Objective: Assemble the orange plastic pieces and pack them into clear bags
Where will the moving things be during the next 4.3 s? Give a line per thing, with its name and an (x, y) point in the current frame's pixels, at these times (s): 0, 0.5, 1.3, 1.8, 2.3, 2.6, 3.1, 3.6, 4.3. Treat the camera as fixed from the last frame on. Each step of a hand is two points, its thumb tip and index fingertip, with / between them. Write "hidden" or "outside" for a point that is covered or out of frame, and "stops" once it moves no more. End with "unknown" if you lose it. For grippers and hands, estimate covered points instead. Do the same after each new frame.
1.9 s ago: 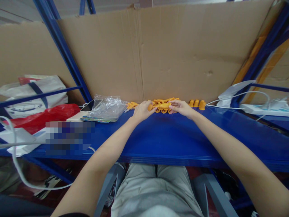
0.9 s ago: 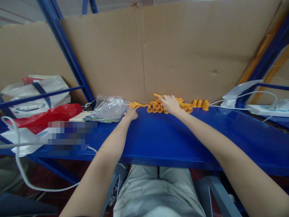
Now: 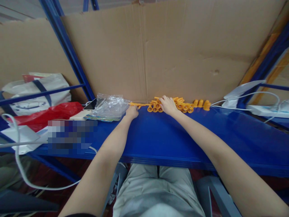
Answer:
orange T-handle corkscrew: (135, 105) (134, 105) (141, 111) (142, 112) (144, 111) (143, 105) (145, 105) (147, 104) (148, 101)
orange plastic sleeve: (196, 103) (196, 103) (196, 103) (196, 103) (196, 103) (196, 104) (197, 107) (199, 108) (201, 111)
left hand: (136, 111)/(138, 110) (135, 107)/(138, 105) (139, 100)/(141, 94) (143, 105)/(144, 103) (145, 112)/(143, 113) (143, 107)/(143, 108) (144, 107)/(145, 107) (146, 106)/(146, 104) (148, 105)/(146, 104)
right hand: (161, 103)/(158, 101) (153, 105)/(148, 103) (163, 106)/(157, 99) (201, 101)/(202, 95) (196, 105)/(194, 102) (196, 103)/(196, 101) (197, 102)/(198, 101) (199, 105)/(200, 104) (197, 110)/(200, 109)

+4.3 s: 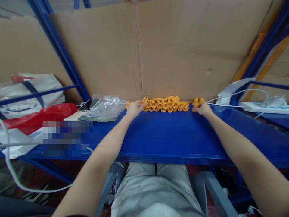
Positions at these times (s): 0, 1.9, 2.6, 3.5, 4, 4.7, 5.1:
orange T-handle corkscrew: (144, 101) (144, 103) (152, 103) (154, 105) stops
orange plastic sleeve: (196, 108) hidden (172, 102) (170, 103) stops
left hand: (144, 104)/(142, 103) (143, 105)/(143, 100) (149, 107)/(150, 101) (153, 108)/(153, 102) (152, 107)/(153, 103) (154, 107)/(153, 102) (154, 106)/(153, 103)

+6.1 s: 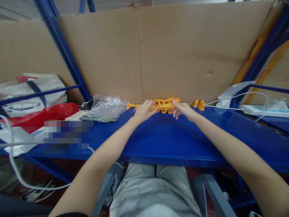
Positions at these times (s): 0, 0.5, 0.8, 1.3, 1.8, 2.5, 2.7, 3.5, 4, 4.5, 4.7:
right hand: (170, 100)/(172, 109) (168, 104)/(171, 108) (168, 103)/(171, 108) (169, 107)/(168, 103) (169, 105)/(169, 105) (171, 104)/(172, 108) (168, 104)/(170, 107) (168, 108)/(170, 103) (169, 100)/(173, 110) (168, 103)/(169, 106) (167, 104)/(169, 106)

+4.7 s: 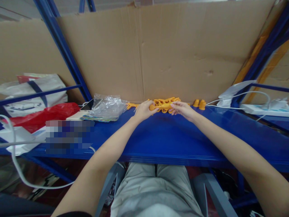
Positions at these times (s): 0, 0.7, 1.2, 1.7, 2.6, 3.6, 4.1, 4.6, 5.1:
orange T-handle corkscrew: (155, 107) (154, 94) (151, 100) (149, 102) (152, 100) stops
orange plastic sleeve: (167, 106) (163, 96) hidden hidden hidden hidden hidden hidden hidden
orange T-handle corkscrew: hidden (133, 106) (133, 106) (134, 106) (138, 110) (139, 111) (137, 102) (143, 101) (142, 104)
orange plastic sleeve: hidden (202, 105) (202, 105) (202, 105) (202, 105) (202, 105) (201, 108) (198, 103) (195, 97)
left hand: (157, 109)/(154, 106) (133, 111)/(132, 108) (136, 113)/(137, 111) (134, 106)/(136, 107) (137, 100)/(138, 102) (140, 110)/(139, 111) (139, 103)/(137, 104) (144, 104)/(142, 105) (142, 105)/(143, 104)
right hand: (168, 104)/(169, 106) (161, 99)/(161, 93) (154, 103)/(152, 99) (152, 104)/(150, 101) (166, 99)/(165, 91) (197, 108)/(198, 106) (197, 107)/(198, 107) unknown

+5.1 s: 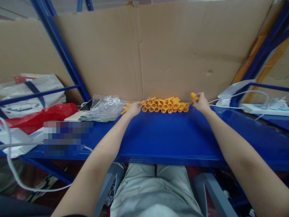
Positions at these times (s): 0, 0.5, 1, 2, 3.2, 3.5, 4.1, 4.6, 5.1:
orange T-handle corkscrew: (141, 104) (147, 106) (148, 106) (152, 106) (152, 106) (152, 106) (151, 106) (151, 106) (159, 92)
orange plastic sleeve: (195, 96) (169, 102) (168, 105) (165, 104) (163, 106) (163, 106) (162, 105) (162, 106) (169, 93)
left hand: (141, 105)/(142, 104) (145, 107)/(148, 105) (145, 107)/(147, 105) (151, 107)/(152, 105) (153, 107)/(152, 105) (153, 107)/(151, 105) (153, 107)/(151, 105) (153, 107)/(151, 105) (132, 109)/(131, 105)
right hand: (193, 100)/(193, 95) (170, 106)/(168, 101) (169, 108)/(167, 104) (165, 107)/(163, 103) (164, 101)/(167, 107) (164, 108)/(164, 103) (164, 104)/(164, 106) (163, 103)/(164, 106) (166, 95)/(169, 91)

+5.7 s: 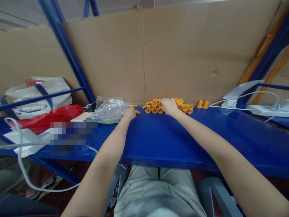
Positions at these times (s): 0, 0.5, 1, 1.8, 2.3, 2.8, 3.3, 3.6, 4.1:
orange T-handle corkscrew: (135, 112) (138, 117) (144, 119) (152, 120) (156, 120) (156, 120) (156, 120) (156, 120) (154, 109)
orange plastic sleeve: (200, 104) (200, 104) (200, 104) (199, 107) (201, 110) (202, 110) (203, 110) (204, 107) (189, 99)
left hand: (137, 113)/(136, 110) (141, 113)/(137, 114) (141, 115)/(138, 114) (148, 123)/(147, 122) (152, 122)/(151, 121) (152, 122)/(151, 121) (153, 122)/(152, 121) (152, 121)/(152, 120) (154, 112)/(154, 107)
right hand: (162, 105)/(160, 102) (169, 102)/(166, 93) (198, 105)/(198, 99) (199, 106)/(197, 102) (202, 103)/(200, 104) (203, 104)/(200, 103) (198, 108)/(203, 107) (199, 111)/(203, 109) (186, 102)/(186, 97)

